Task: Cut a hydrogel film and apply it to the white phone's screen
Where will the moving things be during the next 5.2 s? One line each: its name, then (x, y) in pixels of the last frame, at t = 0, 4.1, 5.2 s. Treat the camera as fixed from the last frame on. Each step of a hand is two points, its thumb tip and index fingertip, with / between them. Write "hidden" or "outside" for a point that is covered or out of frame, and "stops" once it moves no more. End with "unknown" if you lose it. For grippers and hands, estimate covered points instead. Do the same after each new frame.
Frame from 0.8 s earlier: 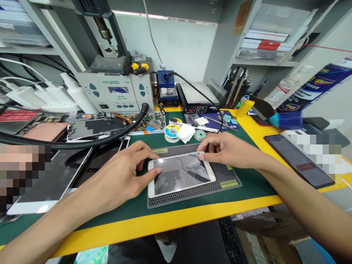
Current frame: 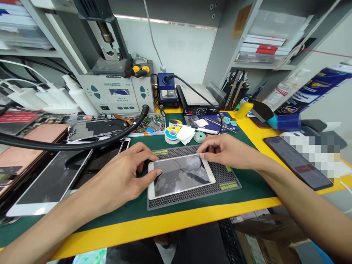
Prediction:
left hand: (163, 170)/(158, 164) (150, 192)/(147, 159) (167, 188)/(162, 173)
right hand: (201, 156)/(198, 158) (207, 152)/(198, 158) (207, 180)/(199, 167)

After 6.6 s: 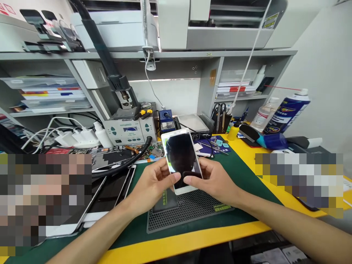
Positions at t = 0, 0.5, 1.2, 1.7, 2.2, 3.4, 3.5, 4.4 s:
white phone: (182, 161) (186, 166) (190, 171) (189, 169) (187, 172) (185, 171) (185, 176) (183, 170)
left hand: (183, 172)/(184, 167) (186, 180)/(188, 170) (191, 184)/(191, 176) (194, 182)/(191, 173) (193, 178)/(193, 169) (189, 169)/(183, 168) (187, 168)/(183, 165) (182, 166)/(183, 170)
right hand: (185, 178)/(188, 173) (189, 171)/(188, 178) (188, 170)/(187, 169) (193, 160)/(195, 174) (188, 173)/(185, 175) (187, 171)/(183, 171) (188, 175)/(182, 173) (188, 173)/(181, 168)

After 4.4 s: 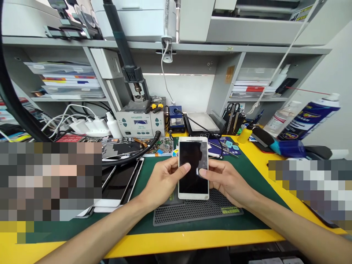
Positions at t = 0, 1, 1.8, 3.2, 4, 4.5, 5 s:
white phone: (194, 168) (189, 178) (191, 181) (193, 180) (199, 190) (203, 195) (208, 204)
left hand: (193, 165)/(193, 168) (191, 159)/(190, 155) (171, 145)/(187, 157) (192, 168)/(192, 162) (199, 177)/(197, 175) (201, 182)/(199, 178) (208, 189)/(203, 186)
right hand: (200, 172)/(191, 166) (195, 186)/(208, 192) (197, 182)/(203, 191) (196, 187)/(194, 184) (201, 172)/(202, 178) (210, 165)/(218, 183) (202, 171)/(206, 178)

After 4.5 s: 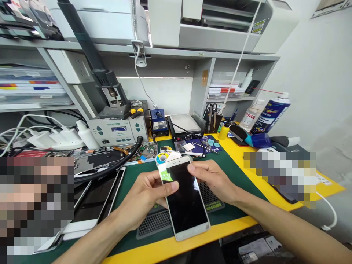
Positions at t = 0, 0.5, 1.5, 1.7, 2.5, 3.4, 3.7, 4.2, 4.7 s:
white phone: (184, 197) (188, 206) (181, 200) (182, 196) (171, 179) (178, 163) (180, 163) (175, 159) (172, 162)
left hand: (181, 185)/(181, 181) (188, 191)/(186, 188) (180, 198)/(185, 180) (181, 201)/(189, 192) (153, 185)/(174, 179) (179, 175)/(177, 194) (181, 186)/(180, 203) (177, 182)/(178, 195) (170, 180)/(176, 201)
right hand: (188, 167)/(198, 183) (180, 175)/(186, 180) (188, 177)/(183, 176) (192, 186)/(192, 180) (194, 192)/(187, 184) (182, 166)/(183, 174) (183, 165)/(189, 175) (181, 169)/(183, 180) (179, 173)/(183, 187)

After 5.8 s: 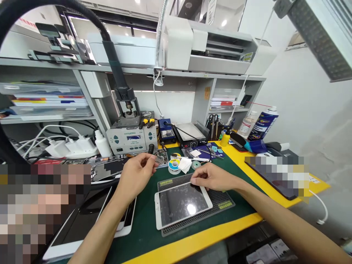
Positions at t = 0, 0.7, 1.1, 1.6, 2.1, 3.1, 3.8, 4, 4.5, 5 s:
small white cleaning wipe: (185, 165) (185, 165) (187, 167) (190, 169) (184, 170) (162, 173) (166, 166) (166, 166) (164, 167) (174, 181)
left hand: (159, 155)/(156, 163) (154, 156)/(154, 159) (155, 161)/(157, 162) (180, 169)/(178, 164) (178, 172)/(176, 172) (171, 169)/(167, 168) (168, 162)/(162, 158) (169, 163)/(163, 161) (170, 166)/(165, 165) (181, 175)/(179, 178)
right hand: (191, 182)/(195, 187) (192, 170)/(192, 166) (185, 168)/(184, 168) (187, 169)/(190, 170) (180, 175)/(182, 171) (234, 132)/(230, 132) (198, 151)/(195, 153) (203, 146)/(200, 145) (205, 148)/(204, 148) (181, 185)/(177, 179)

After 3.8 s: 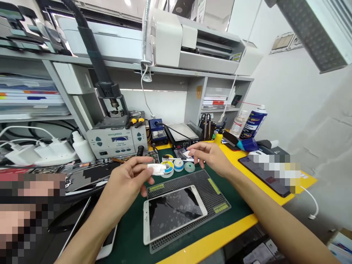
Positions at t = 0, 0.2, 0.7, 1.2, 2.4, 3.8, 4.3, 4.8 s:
small white cleaning wipe: (157, 169) (157, 169) (158, 171) (169, 184) (179, 184) (157, 198) (156, 202) (153, 205)
left hand: (157, 164)/(151, 160) (158, 165)/(152, 164) (160, 169)/(154, 168) (172, 179)/(170, 182) (150, 160)/(152, 170) (138, 167)/(141, 171) stops
right hand: (190, 151)/(187, 153) (195, 146)/(193, 144) (198, 147)/(196, 148) (172, 189)/(167, 183) (176, 185)/(177, 190) (155, 198)/(154, 203) (155, 205)/(152, 207) (154, 208)/(148, 211)

